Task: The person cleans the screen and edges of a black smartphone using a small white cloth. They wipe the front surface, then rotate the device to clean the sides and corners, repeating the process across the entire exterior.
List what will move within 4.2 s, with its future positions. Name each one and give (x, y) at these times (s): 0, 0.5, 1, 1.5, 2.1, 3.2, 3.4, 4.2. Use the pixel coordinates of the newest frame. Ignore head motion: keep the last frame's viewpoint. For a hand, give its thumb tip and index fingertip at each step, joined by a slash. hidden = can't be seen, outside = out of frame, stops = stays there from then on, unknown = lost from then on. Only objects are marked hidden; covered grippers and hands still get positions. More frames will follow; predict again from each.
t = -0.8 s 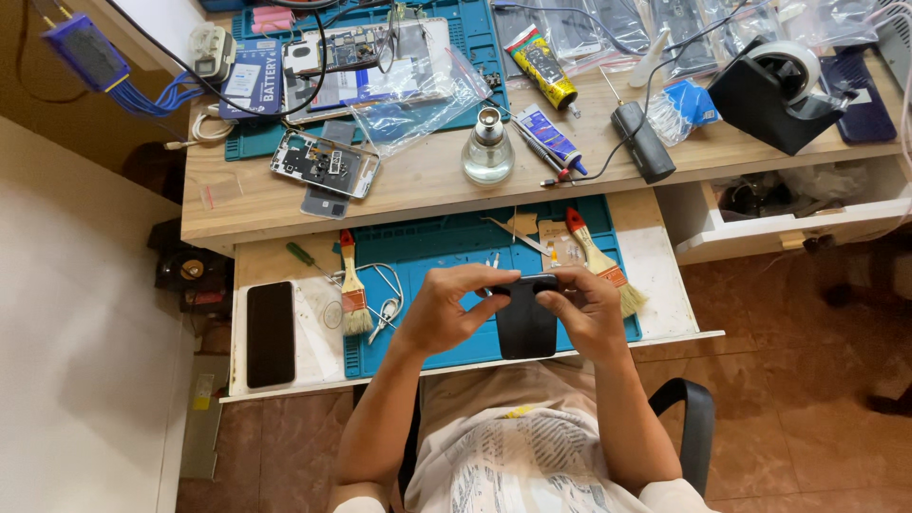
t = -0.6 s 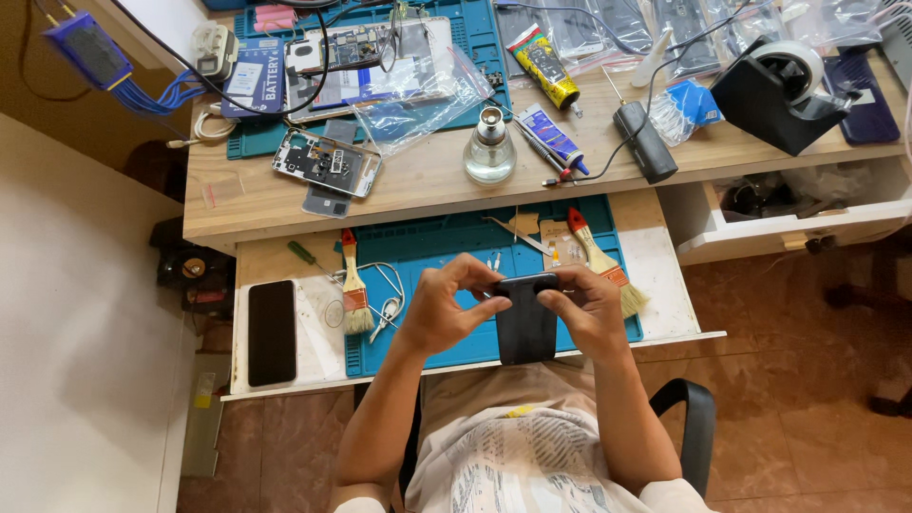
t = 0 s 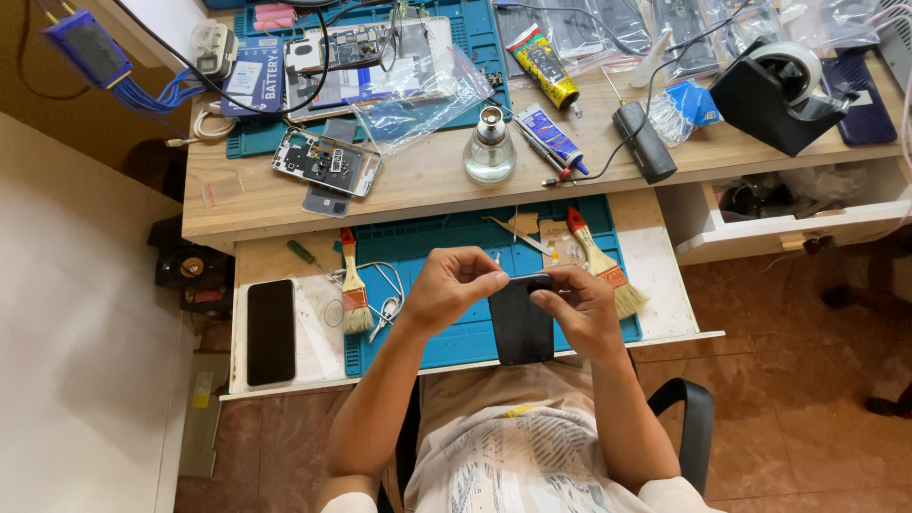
black smartphone: (522, 319) (525, 317) (516, 324) (522, 316) (517, 317) (525, 298) (524, 299) (525, 287)
left hand: (505, 276)/(509, 279) (498, 267)/(507, 268) (509, 257)/(496, 281) (507, 265)/(516, 258) (507, 245)/(500, 269) (461, 236)/(466, 277) (481, 260)/(486, 237) (531, 286)/(535, 275)
right hand: (537, 290)/(536, 278) (537, 280)/(540, 270) (528, 289)/(528, 278) (537, 287)/(538, 275) (529, 293)/(529, 278) (543, 278)/(549, 264) (548, 275)/(553, 263) (521, 311)/(527, 264)

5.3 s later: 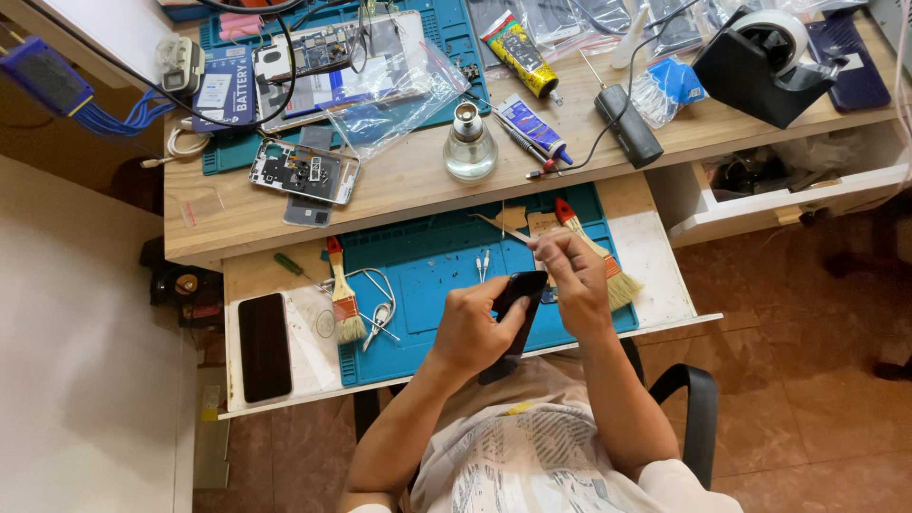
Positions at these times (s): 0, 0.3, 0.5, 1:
right hand: (544, 244)/(535, 259) (560, 237)/(549, 267) (563, 234)/(569, 206) (496, 276)/(507, 261)

